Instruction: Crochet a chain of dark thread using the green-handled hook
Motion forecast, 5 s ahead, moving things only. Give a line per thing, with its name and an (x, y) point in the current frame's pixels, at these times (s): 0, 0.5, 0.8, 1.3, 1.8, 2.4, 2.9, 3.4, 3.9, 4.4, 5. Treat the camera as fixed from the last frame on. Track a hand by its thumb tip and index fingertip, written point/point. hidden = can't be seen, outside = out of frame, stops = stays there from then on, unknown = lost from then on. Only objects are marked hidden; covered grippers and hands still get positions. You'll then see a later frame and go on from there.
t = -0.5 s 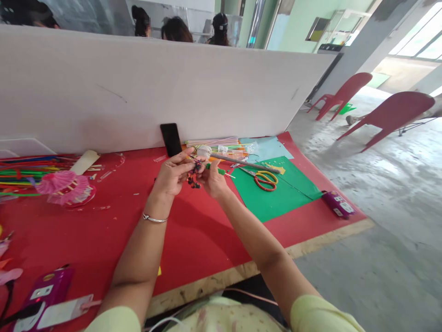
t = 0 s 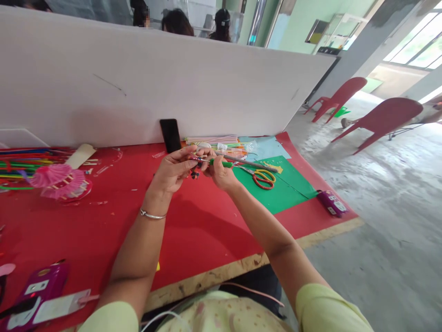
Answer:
green-handled crochet hook: (218, 166) (220, 165) (222, 167) (225, 171) (226, 170) (228, 175) (223, 166) (225, 167) (229, 171) (220, 165) (225, 167)
dark crocheted thread chain: (196, 170) (191, 177) (191, 181) (191, 181) (191, 184) (190, 189) (204, 164) (199, 178) (193, 182) (202, 178) (205, 166)
left hand: (198, 163)/(195, 149) (196, 166)/(194, 148) (196, 167)/(198, 150) (195, 170)/(199, 153) (194, 174)/(202, 157) (193, 176)/(200, 162) (205, 163)/(204, 149) (200, 166)/(201, 151) (196, 172)/(203, 155) (206, 167)/(208, 154) (204, 164)/(200, 147)

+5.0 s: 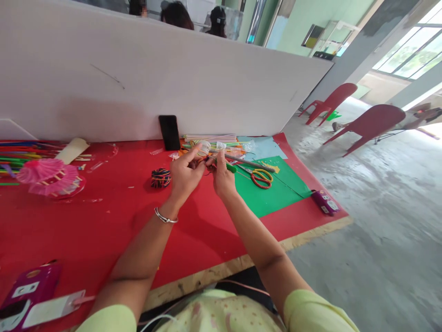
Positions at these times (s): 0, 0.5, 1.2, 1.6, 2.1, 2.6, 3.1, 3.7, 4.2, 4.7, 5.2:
green-handled crochet hook: (227, 166) (229, 165) (233, 163) (234, 163) (234, 164) (236, 163) (238, 165) (239, 164) (233, 174) (227, 185) (231, 179)
dark crocheted thread chain: (207, 164) (206, 170) (210, 175) (211, 175) (211, 176) (210, 175) (213, 177) (216, 174) (212, 167) (207, 164) (211, 175)
left hand: (206, 162)/(202, 144) (208, 164)/(206, 147) (211, 167)/(208, 154) (211, 169)/(214, 156) (217, 171)/(211, 156) (215, 171)/(210, 157) (211, 167)/(209, 157) (211, 167)/(209, 157) (212, 164)/(207, 155) (205, 165)/(208, 155) (212, 168)/(216, 167)
right hand: (219, 149)/(210, 163) (216, 150)/(210, 162) (216, 149)/(218, 162) (217, 150)/(218, 163) (217, 148)/(219, 166) (219, 152)/(217, 166) (219, 157)/(218, 167) (219, 158)/(216, 168) (214, 163)/(213, 176) (206, 171)/(208, 178) (214, 173)/(216, 184)

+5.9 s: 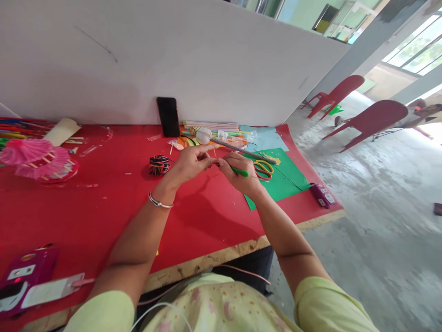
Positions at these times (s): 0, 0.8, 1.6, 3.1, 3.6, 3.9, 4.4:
green-handled crochet hook: (235, 170) (227, 179) (242, 169) (229, 164) (228, 160) (234, 165) (239, 167)
dark crocheted thread chain: (215, 163) (209, 167) (208, 179) (216, 153) (217, 156) (208, 181) (202, 175)
left hand: (220, 160)/(219, 149) (220, 157)/(216, 136) (209, 165)/(215, 154) (212, 151)/(211, 136) (214, 153)/(211, 137) (213, 162)/(216, 148) (207, 164)/(214, 152)
right hand: (220, 160)/(220, 172) (213, 163)/(214, 164) (224, 164)/(218, 172) (226, 140)/(216, 156) (231, 139)/(214, 161) (232, 153)/(215, 167) (223, 168)/(218, 171)

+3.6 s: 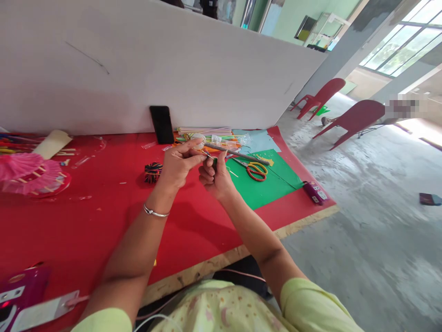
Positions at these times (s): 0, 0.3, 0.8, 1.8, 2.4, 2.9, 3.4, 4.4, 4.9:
green-handled crochet hook: (222, 164) (228, 169) (233, 171) (234, 173) (236, 170) (236, 171) (236, 169) stops
dark crocheted thread chain: (211, 160) (204, 186) (198, 181) (207, 179) (204, 180) (205, 179) (207, 179) (206, 179) (201, 172)
left hand: (208, 158)/(204, 143) (207, 167)/(210, 153) (202, 169)/(209, 157) (209, 167)/(210, 155) (213, 165)/(209, 161) (212, 166)/(207, 162) (214, 169)/(211, 160) (210, 168)/(207, 160) (211, 164)/(210, 147)
right hand: (223, 144)/(209, 166) (226, 158)/(210, 172) (217, 172)/(213, 175) (223, 164)/(213, 175) (224, 157)/(216, 174) (224, 156)/(215, 174) (226, 153)/(215, 172) (227, 151)/(214, 163) (227, 149)/(215, 166)

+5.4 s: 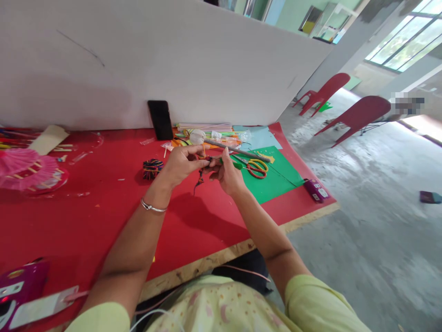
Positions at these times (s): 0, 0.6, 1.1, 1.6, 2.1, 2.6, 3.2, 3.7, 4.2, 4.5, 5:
green-handled crochet hook: (233, 164) (231, 154) (230, 151) (230, 153) (230, 153) (229, 155) (228, 158) (227, 161) (228, 160) (228, 161) (228, 154)
dark crocheted thread chain: (201, 175) (197, 164) (197, 162) (197, 162) (197, 161) (197, 161) (196, 161) (196, 161) (194, 161) (196, 163) (203, 166)
left hand: (211, 163)/(211, 151) (201, 150)/(198, 137) (202, 148)/(197, 136) (204, 146)/(196, 135) (198, 145)/(193, 134) (202, 147)/(196, 136) (197, 145)/(193, 134) (195, 144)/(190, 134) (198, 145)/(192, 135) (199, 146)/(194, 139) (202, 148)/(197, 137)
right hand: (227, 145)/(213, 164) (218, 135)/(208, 157) (215, 134)/(206, 155) (216, 134)/(205, 154) (214, 135)/(205, 155) (215, 138)/(204, 154) (212, 140)/(202, 154) (208, 144)/(200, 157) (211, 143)/(200, 156) (213, 142)/(200, 156) (218, 139)/(205, 152)

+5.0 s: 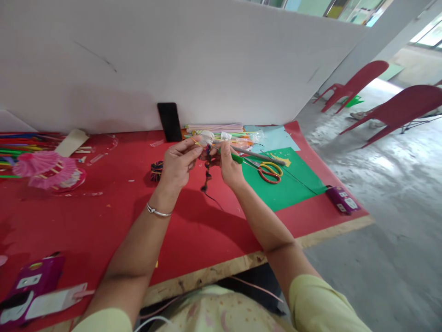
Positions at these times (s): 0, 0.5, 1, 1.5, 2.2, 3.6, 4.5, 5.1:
green-handled crochet hook: (235, 158) (235, 156) (235, 154) (235, 153) (236, 154) (227, 160) (234, 156) (226, 163)
dark crocheted thread chain: (208, 171) (202, 166) (211, 156) (208, 167) (205, 170) (212, 185) (212, 185) (211, 178)
left hand: (206, 151)/(201, 139) (208, 152)/(202, 138) (210, 153)/(202, 134) (207, 152)/(197, 128) (206, 150)/(197, 128) (209, 168)/(211, 144) (206, 170)/(211, 146) (206, 164)/(204, 141)
right hand: (224, 141)/(211, 155) (221, 140)/(209, 154) (233, 137)/(215, 155) (231, 132)/(216, 153) (227, 135)/(211, 154) (210, 152)/(212, 168) (209, 154)/(211, 173) (205, 155)/(208, 171)

